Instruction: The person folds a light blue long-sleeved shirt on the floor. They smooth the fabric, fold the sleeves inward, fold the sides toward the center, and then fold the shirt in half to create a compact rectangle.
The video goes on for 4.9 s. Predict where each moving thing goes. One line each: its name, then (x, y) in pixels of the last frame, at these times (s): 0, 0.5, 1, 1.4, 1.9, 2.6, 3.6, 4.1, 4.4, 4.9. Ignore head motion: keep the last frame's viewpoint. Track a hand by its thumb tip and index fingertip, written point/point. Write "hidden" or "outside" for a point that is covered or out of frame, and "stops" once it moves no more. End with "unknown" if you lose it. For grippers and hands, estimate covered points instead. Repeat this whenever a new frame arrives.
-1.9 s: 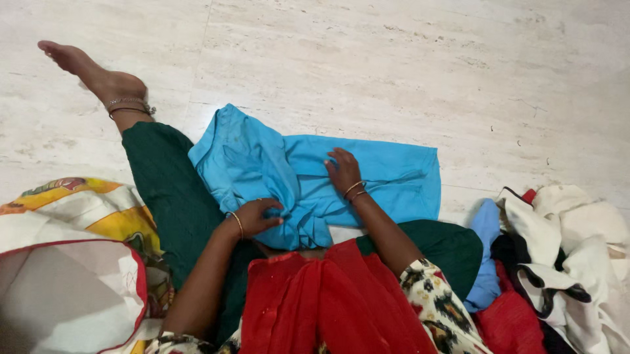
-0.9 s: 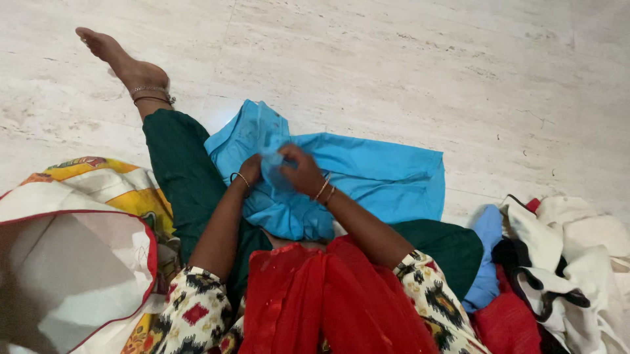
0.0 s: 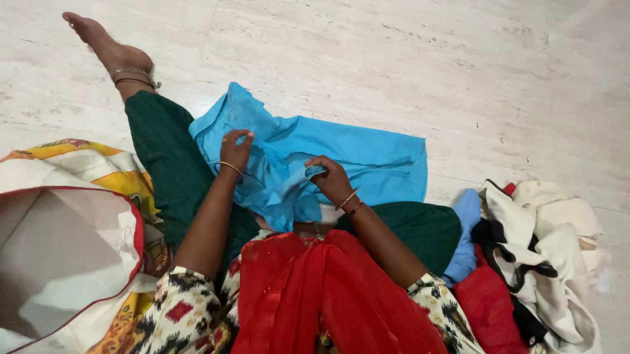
light blue long-sleeved shirt: (307, 165) (298, 158) (306, 164) (309, 165) (304, 163) (303, 150) stops
left hand: (252, 135)/(249, 133) (215, 118)/(214, 111) (230, 109)/(210, 88) (233, 95)/(228, 88) (273, 125)/(272, 108) (262, 133)/(261, 116) (266, 164)/(258, 175) (224, 126)/(232, 132) (230, 132)/(227, 134) (236, 134)/(230, 123)
right hand: (308, 177)/(307, 168) (318, 176)/(319, 162) (368, 169)/(364, 155) (382, 171)/(385, 151) (380, 171)/(386, 152) (379, 93)/(386, 58) (266, 301)/(239, 304) (398, 176)/(396, 173) (410, 188)/(409, 183) (439, 173)/(440, 169)

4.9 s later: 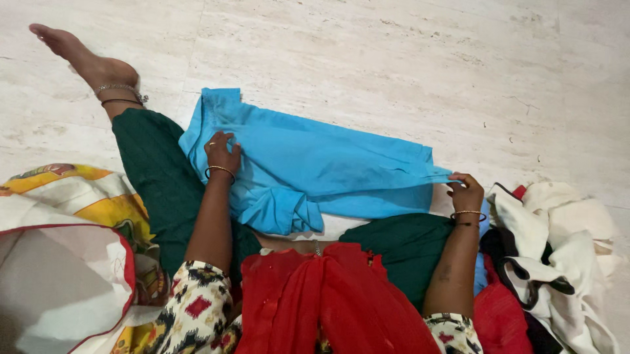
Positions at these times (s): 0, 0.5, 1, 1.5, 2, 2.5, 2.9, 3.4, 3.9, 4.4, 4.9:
left hand: (238, 146)/(231, 136) (233, 134)/(224, 116) (223, 125)/(213, 123) (218, 116)/(210, 116) (245, 134)/(236, 125) (258, 165)/(240, 140) (249, 140)/(239, 126) (245, 157)/(232, 140) (270, 233)/(272, 212) (208, 134)/(208, 132) (233, 129)/(221, 114)
right hand: (449, 181)/(450, 177) (442, 169)/(443, 169) (443, 183)/(439, 171) (441, 168)/(439, 160) (429, 165)/(434, 157) (433, 164)/(437, 154) (369, 170)/(375, 149) (359, 166)/(364, 148) (284, 222)/(280, 215) (306, 188)/(309, 172) (329, 164)/(335, 152)

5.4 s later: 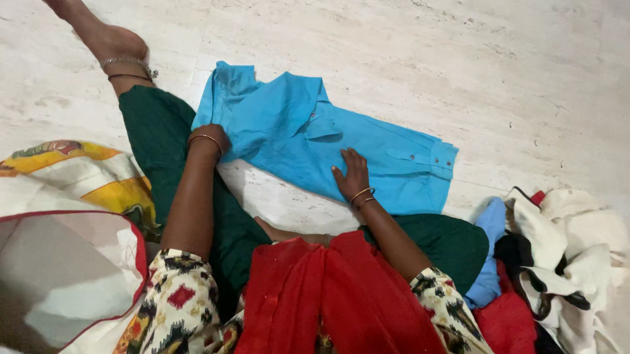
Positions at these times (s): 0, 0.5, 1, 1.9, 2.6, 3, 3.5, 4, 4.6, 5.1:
left hand: (226, 141)/(221, 141) (219, 118)/(213, 115) (216, 128)/(216, 123) (280, 155)/(264, 138) (276, 153)/(254, 127) (239, 123)/(230, 115) (233, 129)/(235, 124) (240, 148)/(230, 135) (242, 155)/(240, 145) (280, 121)/(282, 117)
right hand: (335, 169)/(343, 151) (331, 172)/(340, 152) (331, 173)/(341, 152) (328, 122)/(338, 116) (363, 186)/(352, 188) (329, 210)/(320, 187) (349, 176)/(351, 168) (435, 154)/(436, 148) (447, 188)/(439, 190) (442, 187)/(450, 174)

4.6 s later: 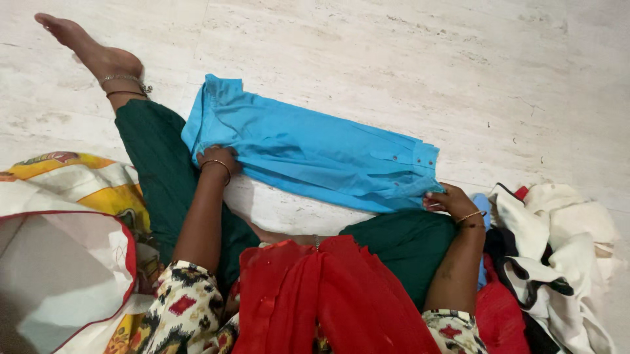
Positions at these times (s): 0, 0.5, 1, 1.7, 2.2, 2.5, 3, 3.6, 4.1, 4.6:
left hand: (237, 164)/(236, 154) (274, 130)/(276, 126) (255, 155)/(240, 140) (285, 185)/(284, 168) (270, 177)/(273, 172) (258, 168)/(259, 163) (224, 151)/(219, 149) (226, 155)/(222, 143) (214, 150)/(214, 148) (272, 161)/(268, 138)
right hand: (439, 192)/(431, 193) (434, 190)/(441, 178) (421, 183)/(424, 181) (428, 190)/(436, 173) (424, 192)/(434, 175) (426, 189)/(433, 174) (428, 190)/(431, 174) (322, 147)/(322, 132) (290, 127)/(290, 123) (271, 161)/(278, 138)

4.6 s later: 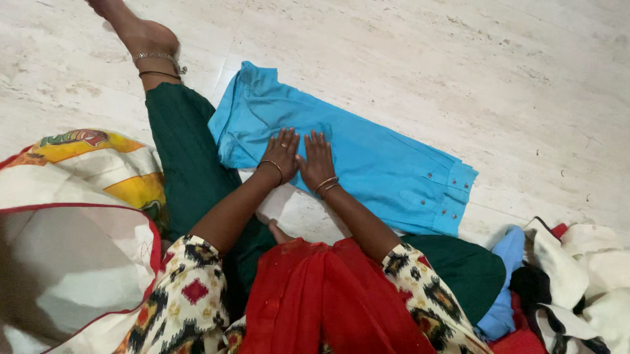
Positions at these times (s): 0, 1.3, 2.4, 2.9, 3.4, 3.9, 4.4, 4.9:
light blue long-sleeved shirt: (335, 154) (329, 153) (324, 150) (327, 151) (340, 147) (357, 137) (360, 134) (352, 135)
left hand: (298, 157)/(297, 133) (308, 153)/(301, 128) (349, 199)/(344, 168) (353, 185)/(348, 155) (326, 152)/(314, 124) (301, 135)/(284, 107) (353, 146)/(356, 119) (335, 133)/(321, 102)
right hand: (297, 157)/(307, 134) (443, 205)/(451, 204) (369, 206)/(365, 202) (467, 166)/(478, 165) (362, 157)/(381, 139) (385, 151)/(404, 133) (339, 133)/(349, 113) (360, 138)/(382, 122)

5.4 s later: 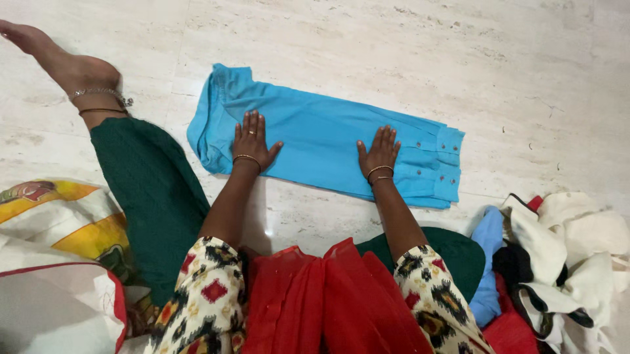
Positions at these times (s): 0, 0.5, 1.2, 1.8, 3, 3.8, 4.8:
light blue long-sleeved shirt: (325, 141) (317, 145) (313, 145) (313, 144) (313, 144) (312, 144) (317, 144)
left hand: (281, 143)/(259, 114) (303, 136)/(295, 109) (293, 127)/(273, 96) (291, 126)/(271, 96) (290, 124)/(270, 94) (260, 107)/(237, 77) (349, 174)/(338, 137)
right hand: (360, 142)/(384, 128) (310, 133)/(327, 111) (375, 137)/(400, 119) (400, 136)/(426, 122) (410, 141)/(432, 125) stops

